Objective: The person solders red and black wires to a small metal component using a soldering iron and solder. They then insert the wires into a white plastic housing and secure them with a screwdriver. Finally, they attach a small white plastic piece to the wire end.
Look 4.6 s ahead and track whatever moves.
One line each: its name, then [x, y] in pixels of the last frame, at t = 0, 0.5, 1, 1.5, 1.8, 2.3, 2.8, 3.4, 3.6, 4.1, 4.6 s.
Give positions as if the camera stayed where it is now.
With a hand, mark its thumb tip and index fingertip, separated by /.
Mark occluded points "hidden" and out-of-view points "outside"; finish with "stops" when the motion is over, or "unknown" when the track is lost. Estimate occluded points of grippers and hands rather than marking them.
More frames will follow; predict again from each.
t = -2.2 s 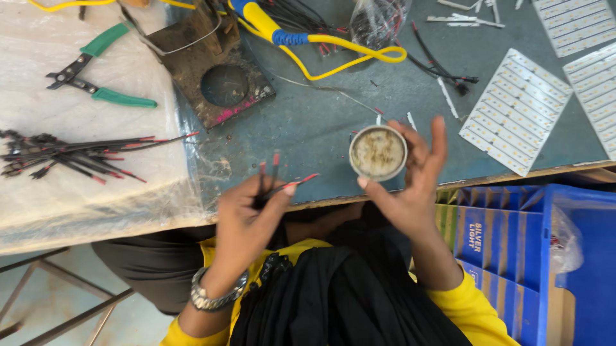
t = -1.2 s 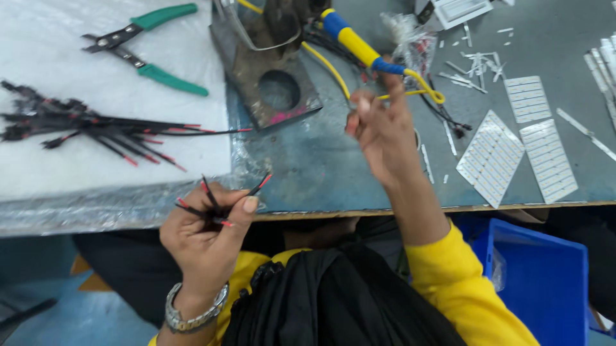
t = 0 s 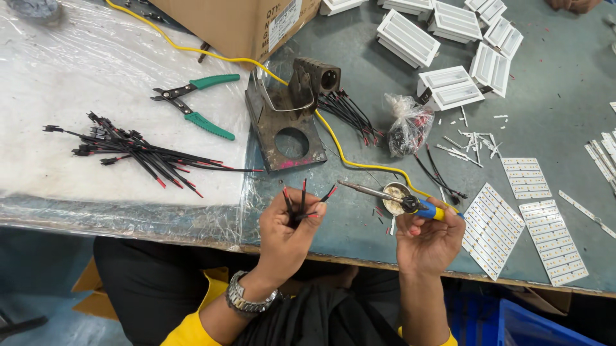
blue and yellow soldering iron: [424, 209] [420, 211] [421, 212] [422, 211] [417, 212] [418, 212] [478, 196] [517, 199] [538, 213] [538, 211] [527, 216]
small bunch of black and red wires: [298, 211] [292, 210] [294, 211] [295, 211] [290, 213] [294, 213] [287, 217] [372, 204] [410, 168] [412, 170] [360, 198]
thin silver solder wire: [335, 164] [335, 164] [335, 164] [335, 164] [335, 164] [335, 164] [335, 164] [335, 164] [335, 164] [384, 148] [368, 175]
left hand: [321, 209]/[315, 207] [316, 207]/[310, 206] [317, 208]/[312, 204] [318, 208]/[311, 206] [315, 210]/[310, 207] [316, 210]/[311, 206] [308, 215]/[301, 214] [375, 210]/[371, 205] [410, 171]/[406, 162] [411, 175]/[415, 160] [359, 201]/[363, 184]
right hand: [451, 214]/[432, 202] [446, 214]/[426, 203] [447, 215]/[426, 204] [448, 215]/[429, 203] [444, 216]/[425, 204] [442, 215]/[422, 205] [514, 202]/[501, 195] [553, 200]/[546, 200] [574, 213]/[564, 215] [575, 215]/[573, 216] [566, 217]/[567, 219]

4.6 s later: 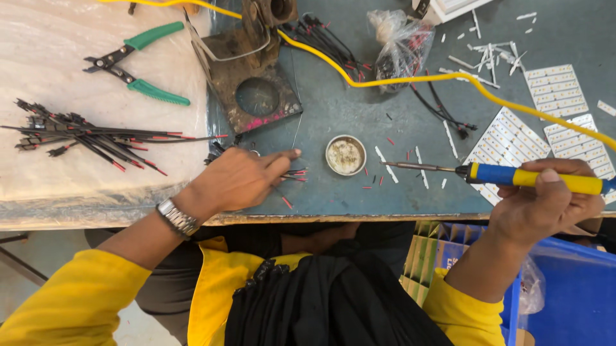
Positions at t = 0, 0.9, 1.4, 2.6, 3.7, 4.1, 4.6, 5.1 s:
blue and yellow soldering iron: [502, 175] [466, 186] [453, 182] [474, 180] [422, 168] stops
small bunch of black and red wires: [281, 178] [320, 184] [316, 177] [296, 190] [297, 196] stops
thin silver solder wire: [295, 144] [321, 155] [319, 150] [313, 146] stops
left hand: [280, 181]/[284, 159] [318, 188]/[316, 174] [314, 180]/[312, 168] [308, 188]/[299, 184] [311, 190]/[303, 195] stops
right hand: [554, 175]/[557, 175] [507, 184]/[501, 183] [485, 181]/[478, 179] [521, 182]/[503, 174] [455, 165]/[437, 161] stops

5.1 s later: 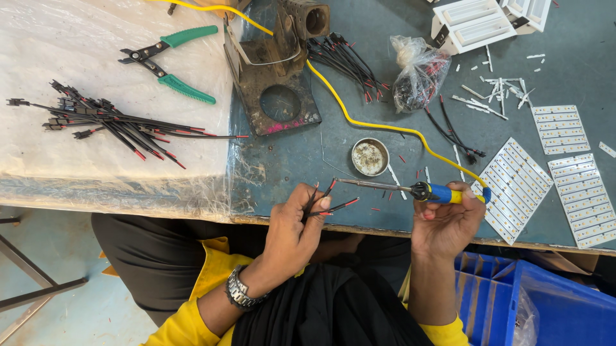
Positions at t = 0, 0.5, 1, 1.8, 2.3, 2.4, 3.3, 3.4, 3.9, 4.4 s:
blue and yellow soldering iron: [437, 193] [441, 187] [444, 186] [446, 184] [459, 185] [460, 188] [456, 194] [455, 195] [450, 195] [448, 200]
small bunch of black and red wires: [313, 207] [316, 202] [316, 202] [321, 198] [318, 197] [315, 190] [313, 177] [314, 179] [310, 179] [327, 191]
left hand: [329, 201]/[320, 204] [332, 198]/[322, 203] [332, 197]/[323, 201] [337, 193]/[327, 196] [333, 190]/[327, 190] [327, 188]/[327, 178] [328, 177]/[327, 176] [332, 181]/[332, 175] [328, 178]/[327, 175] [340, 192]/[338, 186]
right hand: [473, 193]/[454, 187] [475, 188]/[457, 184] [479, 188]/[460, 181] [481, 185]/[462, 179] [493, 186]/[473, 183] [495, 189]/[474, 187] [487, 194]/[468, 193] [486, 196]/[467, 193] [480, 197]/[462, 189] [474, 203]/[457, 196]

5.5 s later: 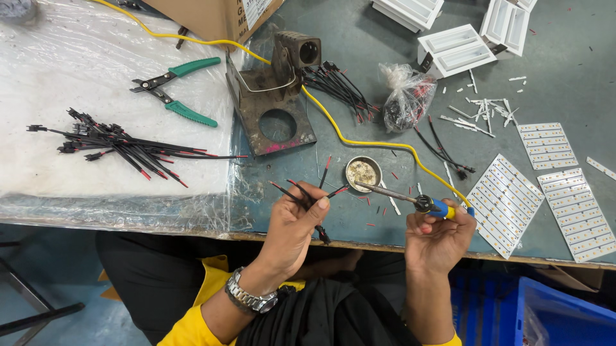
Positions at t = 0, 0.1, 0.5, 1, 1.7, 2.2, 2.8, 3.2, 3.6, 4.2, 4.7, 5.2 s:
blue and yellow soldering iron: [436, 208] [435, 207] [432, 208] [430, 208] [457, 202] [446, 206] [425, 214] [421, 216] [449, 235] [442, 234] [442, 234] [442, 239]
small bunch of black and red wires: [310, 202] [310, 202] [311, 202] [314, 202] [319, 210] [330, 240] [325, 251] [326, 249] stops
left hand: [325, 202]/[324, 198] [326, 204]/[324, 199] [327, 204]/[325, 199] [329, 203]/[328, 199] [315, 195]/[331, 203] [326, 219]/[334, 250] [325, 218]/[322, 261] [326, 218]/[325, 258] [332, 223]/[318, 241] [329, 221]/[314, 241] [329, 220]/[318, 240] [327, 220]/[314, 244]
right hand: [460, 210]/[446, 205] [459, 210]/[444, 204] [456, 209]/[441, 205] [454, 208]/[438, 205] [480, 204]/[465, 202] [472, 205]/[457, 203] [447, 212]/[431, 209] [442, 213]/[428, 211] [484, 243]/[462, 237] [481, 246]/[460, 236] [481, 245]/[461, 235] [481, 252]/[463, 240]

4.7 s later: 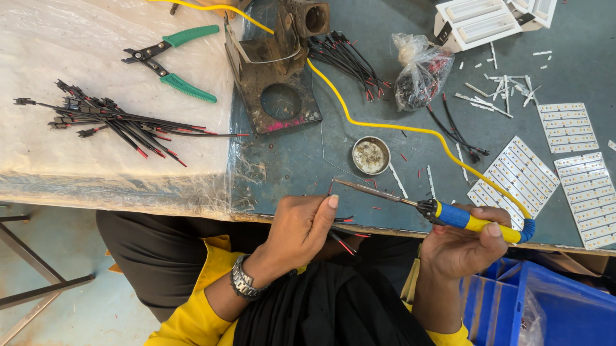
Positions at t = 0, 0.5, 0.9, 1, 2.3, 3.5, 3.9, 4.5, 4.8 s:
blue and yellow soldering iron: [454, 216] [454, 222] [453, 221] [453, 221] [441, 168] hidden hidden hidden hidden
small bunch of black and red wires: [330, 223] [329, 226] [332, 226] [332, 226] [241, 229] [214, 212] [257, 244] [438, 205] [418, 209]
left hand: [334, 199]/[320, 221] [331, 199]/[316, 225] [336, 201]/[322, 224] [336, 201]/[322, 224] [237, 198]/[241, 240] [217, 216]/[229, 235] [261, 247]/[262, 261] [421, 208]/[415, 194] [419, 214]/[408, 206]
right hand: [497, 229]/[476, 218] [498, 236]/[478, 223] [496, 237]/[477, 222] [496, 237]/[477, 222] [480, 188]/[458, 179] unknown

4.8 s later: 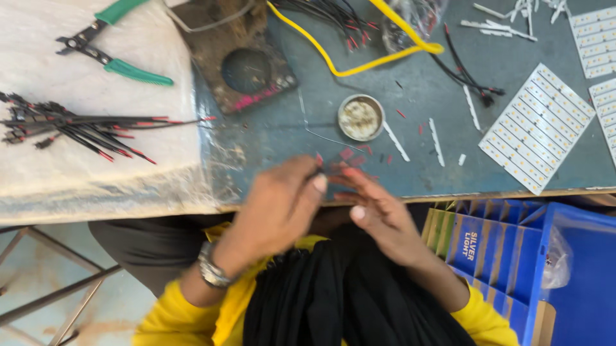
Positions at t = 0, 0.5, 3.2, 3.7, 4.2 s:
small bunch of black and red wires: [327, 170] [250, 144] hidden [258, 121] [298, 109]
white plastic light housing: hidden hidden [515, 90] [187, 189] [268, 172]
left hand: [323, 177]/[317, 167] [251, 163]/[261, 176] [302, 192]/[274, 115] [189, 235]/[175, 197] [260, 200]/[237, 172]
right hand: [357, 209]/[342, 175] [266, 146]/[255, 153] [521, 147]/[540, 115] [263, 140]/[250, 113] [308, 113]/[299, 94]

